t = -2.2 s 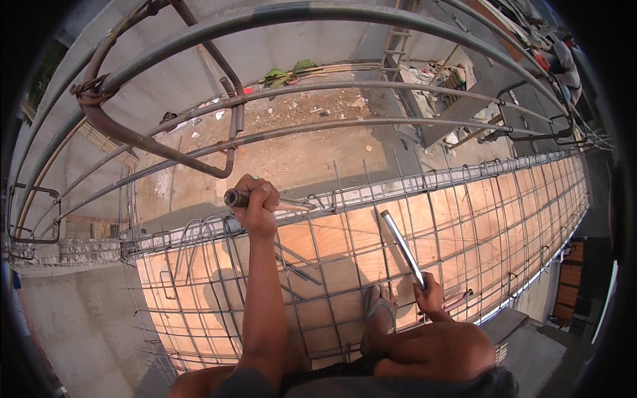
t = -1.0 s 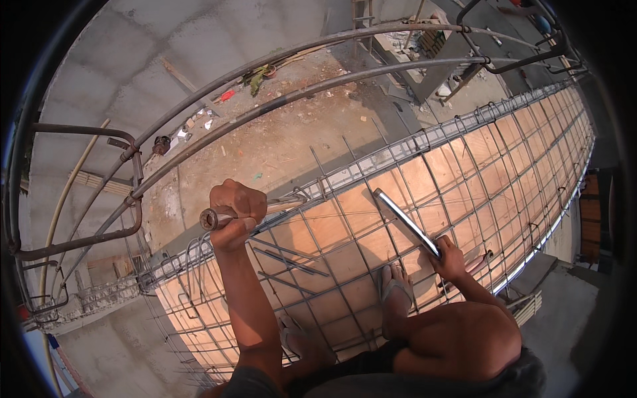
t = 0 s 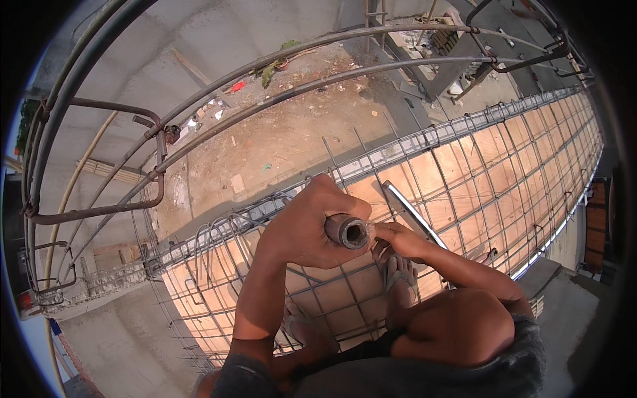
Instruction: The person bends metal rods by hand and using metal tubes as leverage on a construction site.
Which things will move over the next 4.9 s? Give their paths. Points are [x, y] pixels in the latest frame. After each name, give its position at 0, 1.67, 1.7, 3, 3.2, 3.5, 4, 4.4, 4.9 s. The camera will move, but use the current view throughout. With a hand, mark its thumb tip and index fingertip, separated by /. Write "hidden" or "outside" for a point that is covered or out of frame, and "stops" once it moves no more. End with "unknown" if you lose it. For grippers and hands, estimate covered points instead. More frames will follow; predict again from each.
metal rebar bending tool with tube handle: [343, 228] [300, 138] [297, 132] [283, 126] [348, 178] [344, 202] [364, 211] [362, 210] [357, 204]
left hand: [357, 237]/[348, 233] [296, 180]/[291, 177] [289, 176]/[287, 172] [291, 140]/[284, 151] [364, 192]/[351, 185] [406, 228]/[392, 223] [423, 262]/[439, 234] [414, 285]/[430, 254] [314, 189]/[313, 177]
right hand: [370, 241]/[367, 236] [317, 201]/[321, 178] [312, 201]/[316, 179] [299, 175]/[307, 162] [321, 182]/[322, 171] [354, 189]/[357, 188] [366, 226]/[382, 217] [373, 222]/[388, 217] [397, 231]/[381, 197]

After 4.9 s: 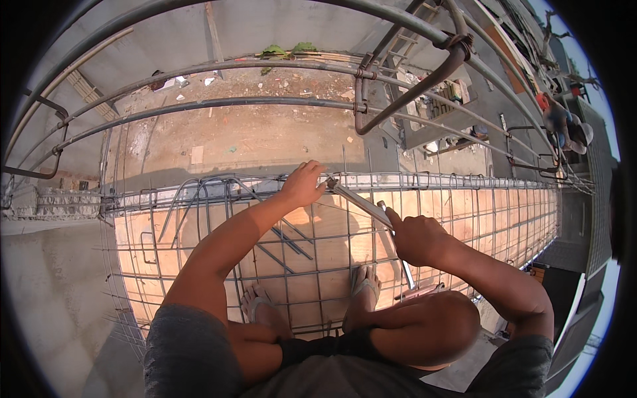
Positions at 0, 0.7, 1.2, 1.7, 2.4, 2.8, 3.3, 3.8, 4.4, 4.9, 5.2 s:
metal rebar bending tool with tube handle: [374, 211] [384, 201] [376, 211] [373, 212] [380, 201] [379, 195] [381, 207] [375, 211] [368, 212] [374, 215] [369, 219]
left hand: [324, 187]/[325, 177] [335, 175]/[316, 176] [336, 175]/[317, 174] [334, 174]/[317, 173] [330, 174]/[318, 179] [329, 174]/[315, 182] [331, 178]/[314, 173] [327, 173]/[314, 178] [325, 174]/[311, 181] stops
right hand: [401, 241]/[394, 212] [413, 224]/[405, 201] [405, 239]/[398, 209] [403, 246]/[397, 217] [407, 223]/[404, 199] [415, 217]/[410, 193] [414, 227]/[412, 214] [399, 244]/[405, 239] [399, 238]/[401, 235] [395, 243]/[402, 245] [384, 246]/[400, 252]

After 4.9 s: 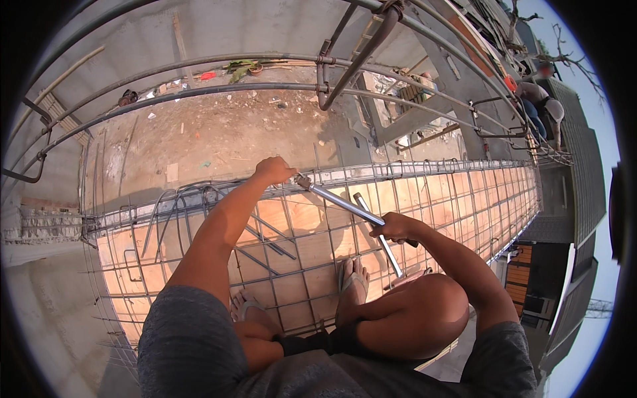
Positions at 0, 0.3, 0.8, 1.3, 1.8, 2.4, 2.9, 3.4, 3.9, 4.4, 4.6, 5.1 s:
metal rebar bending tool with tube handle: [353, 209] [348, 213] [349, 203] [353, 194] [335, 217] [355, 217] [353, 212] [355, 246] [330, 261] [335, 257] stops
left hand: [297, 171]/[287, 181] [296, 173]/[286, 180] [293, 174]/[286, 180] [298, 172]/[285, 177] [307, 173]/[287, 179] [307, 174]/[289, 182] [301, 172]/[288, 179] [308, 179]/[289, 179] [306, 178]/[290, 177] [303, 171]/[292, 178] [302, 171]/[289, 180] [298, 170]/[285, 174]
right hand: [377, 233]/[385, 235] [367, 238]/[384, 242] [374, 229]/[381, 225] [388, 212]/[392, 204] [385, 230]/[384, 223] [382, 249]/[393, 245] [377, 240]/[389, 241] [374, 282]/[382, 285] [354, 292]/[358, 290] [354, 291]/[359, 291] [363, 292]/[369, 290] [349, 298]/[358, 290]

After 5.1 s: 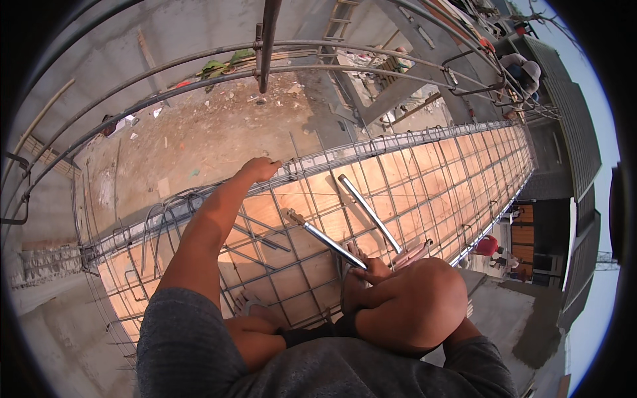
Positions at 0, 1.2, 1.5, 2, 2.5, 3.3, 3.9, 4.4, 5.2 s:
metal rebar bending tool with tube handle: [328, 242] [315, 242] [327, 241] [343, 240] [359, 227] [412, 198] [456, 213] [454, 202] [453, 193]
left hand: [282, 161]/[270, 168] [276, 146]/[264, 156] [275, 151]/[264, 158] [286, 160]/[273, 165] [283, 165]/[268, 173] [274, 167]/[264, 169] [270, 165]/[262, 169] [269, 165]/[261, 169] [280, 164]/[268, 168]
right hand: [352, 282]/[361, 272] [324, 271]/[334, 264] [334, 280]/[345, 273] [361, 269]/[369, 262] [372, 286]/[370, 279] [399, 240]/[400, 246] [440, 214]/[437, 219] [437, 209]/[438, 212] [378, 237]/[383, 227]

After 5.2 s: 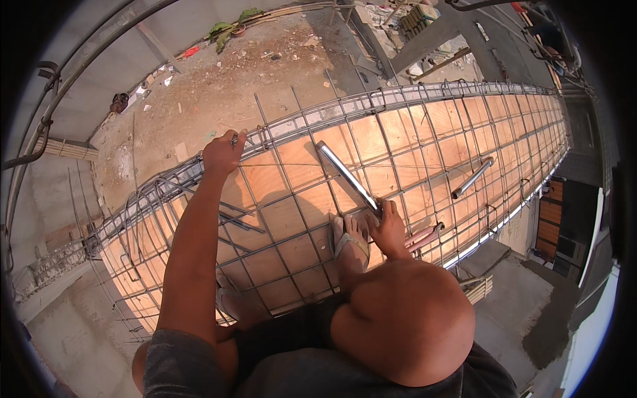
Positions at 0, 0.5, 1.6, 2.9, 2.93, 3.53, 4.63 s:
plain shiny metal tube: [350, 179] [359, 181] [282, 6] [266, 66] [267, 65] [262, 65] [306, 77]
left hand: [247, 133]/[237, 138] [250, 134]/[239, 136] [254, 127]/[248, 139] [255, 135]/[246, 130] [256, 134]/[247, 129] [250, 130]/[245, 144] [245, 133]/[240, 137]
right hand: [372, 217]/[379, 204] [399, 213]/[406, 199] outside [243, 40]/[246, 38] [244, 39]/[247, 37] [237, 41]/[242, 42] [392, 43]/[330, 70]

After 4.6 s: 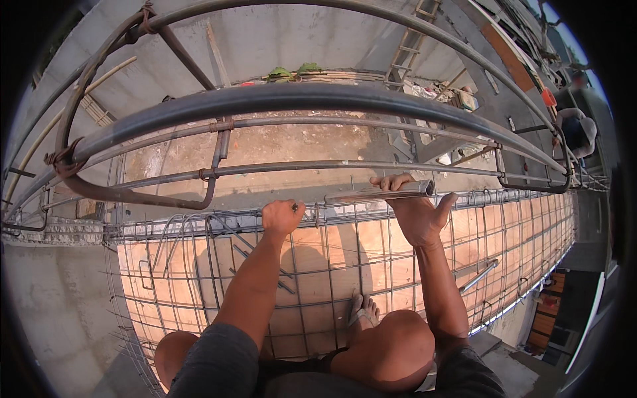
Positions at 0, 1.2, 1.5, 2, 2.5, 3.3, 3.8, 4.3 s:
metal rebar bending tool with tube handle: [479, 277] [479, 277] [479, 277] [479, 277] [479, 277] [491, 281] [473, 287] [426, 260]
plain shiny metal tube: [383, 192] [373, 243] [360, 249] [362, 240] [384, 295] [383, 302] stops
right hand: [450, 189]/[403, 194] [384, 273]/[390, 273] [375, 290]/[381, 283] [384, 279]/[386, 272] [394, 326]/[402, 324] [462, 282]/[465, 287] [453, 287]/[448, 294] [414, 255]/[416, 254]

